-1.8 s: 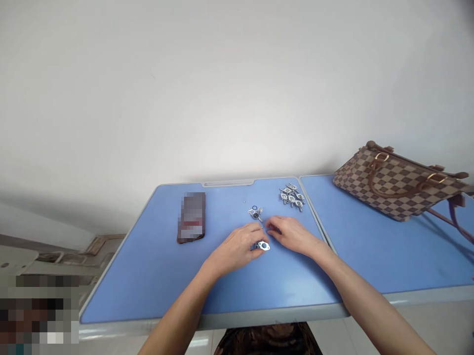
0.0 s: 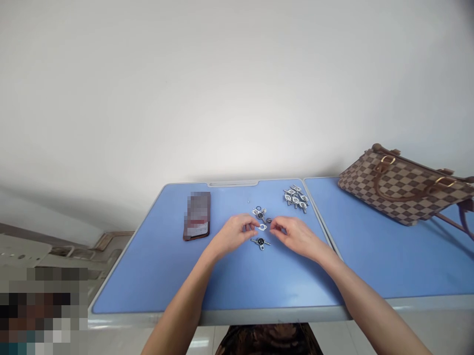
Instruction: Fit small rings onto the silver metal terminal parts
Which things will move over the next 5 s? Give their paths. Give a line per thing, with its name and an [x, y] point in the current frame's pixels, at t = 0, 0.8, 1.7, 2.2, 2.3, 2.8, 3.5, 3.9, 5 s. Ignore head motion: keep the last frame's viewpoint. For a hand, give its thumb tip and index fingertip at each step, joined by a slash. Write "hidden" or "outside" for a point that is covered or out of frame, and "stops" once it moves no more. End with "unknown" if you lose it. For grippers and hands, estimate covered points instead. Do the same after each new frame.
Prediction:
silver metal terminal body with black center: [260, 242] [260, 241] [260, 242] [260, 242] [260, 242] [260, 242] [260, 244] [278, 218] [271, 210]
left hand: [258, 232]/[261, 229] [265, 250]/[265, 243] [262, 224]/[271, 219] [258, 221]/[263, 218] [258, 222]/[262, 220] [257, 222]/[263, 223] [250, 219]/[255, 219] [257, 228]/[256, 209] [268, 224]/[258, 199]
right hand: [274, 230]/[272, 233] [277, 221]/[276, 218] [265, 220]/[266, 221] [273, 219]/[273, 222] [276, 219]/[276, 222] [277, 219]/[274, 219] [270, 242]/[270, 247] [286, 215]/[285, 219] [307, 207]/[308, 213]

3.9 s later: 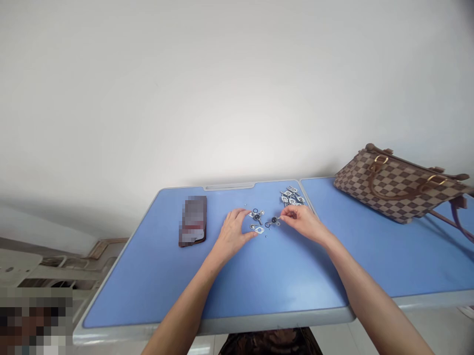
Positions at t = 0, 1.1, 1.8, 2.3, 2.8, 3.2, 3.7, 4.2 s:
silver metal terminal body with black center: [275, 221] [268, 213] stops
silver metal terminal body: [300, 206] [300, 207] [267, 248] [258, 239] [261, 241] stops
small clear-handled screwdriver: hidden hidden [283, 218] [273, 227] [269, 228] [266, 229] stops
silver oval cover plate: hidden [300, 206] [267, 247] [258, 238] [261, 240] [261, 240] hidden hidden
left hand: [254, 231]/[252, 213] [265, 227]/[254, 202] [271, 255]/[268, 244] [257, 244]/[260, 238] [263, 245]/[263, 241] stops
right hand: [282, 217]/[282, 221] [303, 209]/[305, 214] [281, 226]/[271, 218] [274, 218]/[268, 222] [271, 222]/[267, 227] [270, 225]/[267, 232] [268, 227]/[262, 226] [266, 227]/[256, 213]

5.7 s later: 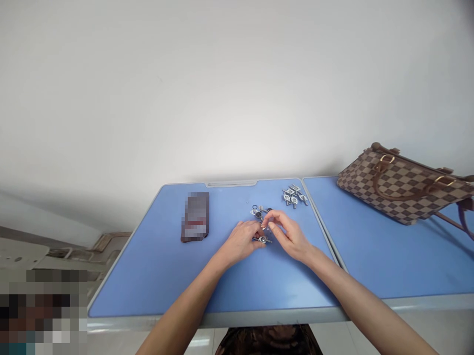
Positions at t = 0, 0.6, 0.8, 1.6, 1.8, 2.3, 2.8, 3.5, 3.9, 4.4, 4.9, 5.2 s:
small clear-handled screwdriver: [265, 228] [264, 227] [265, 226] [271, 281] [271, 281] [269, 248] [266, 218] stops
left hand: [265, 244]/[262, 239] [264, 243]/[263, 238] [264, 243]/[262, 239] [258, 238]/[260, 235] [256, 237]/[260, 234] [259, 238]/[260, 235] stops
right hand: [271, 224]/[264, 222] [270, 227]/[260, 220] [275, 223]/[261, 213] [262, 251]/[261, 257] [276, 244]/[268, 250] [272, 261]/[263, 263] [271, 221]/[265, 212] [270, 223]/[262, 214] [266, 224]/[254, 219] [269, 220]/[261, 208] [271, 221]/[259, 210] [271, 220]/[258, 212]

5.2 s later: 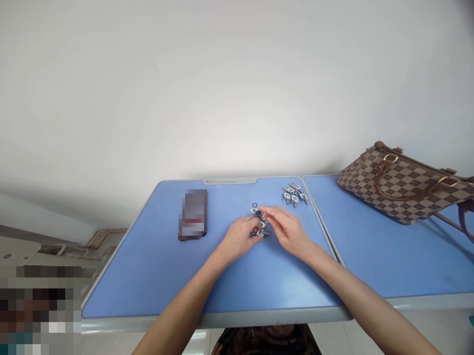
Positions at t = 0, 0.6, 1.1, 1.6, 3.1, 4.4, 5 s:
small clear-handled screwdriver: [265, 219] hidden hidden hidden [272, 230] [268, 227] hidden
left hand: [260, 236]/[261, 234] [260, 235]/[260, 234] [260, 237]/[259, 235] [260, 237]/[260, 235] [265, 246]/[263, 240] [264, 243]/[263, 238] [263, 242]/[262, 239]
right hand: [271, 219]/[259, 211] [268, 222]/[259, 213] [271, 228]/[263, 232] [268, 229]/[266, 234] [275, 224]/[272, 223] [271, 225]/[263, 228] [267, 226]/[264, 223]

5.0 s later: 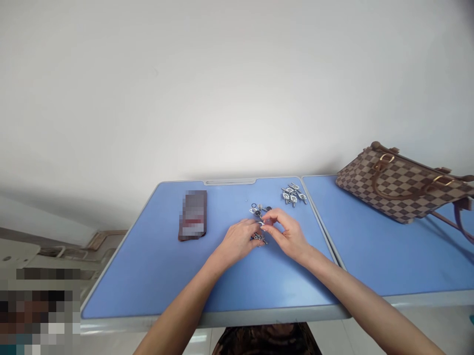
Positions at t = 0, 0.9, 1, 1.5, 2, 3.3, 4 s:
right hand: [266, 226]/[263, 222] [267, 225]/[257, 220] [269, 223]/[257, 218] [268, 224]/[260, 219] [270, 223]/[257, 214] [266, 227]/[259, 220] [267, 227]/[259, 218]

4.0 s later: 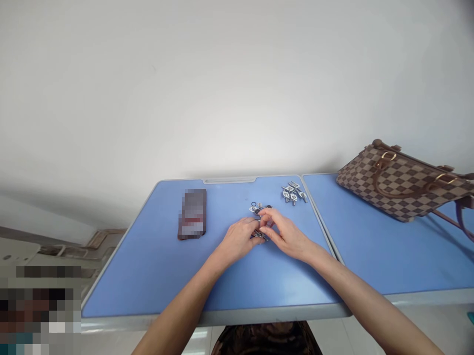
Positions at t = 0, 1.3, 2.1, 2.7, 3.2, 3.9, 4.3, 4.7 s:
right hand: [267, 226]/[259, 217] [272, 232]/[264, 233] [270, 221]/[268, 219] [269, 222]/[265, 221] [270, 225]/[260, 217] [275, 221]/[266, 215] [267, 234]/[265, 238] [274, 227]/[270, 230]

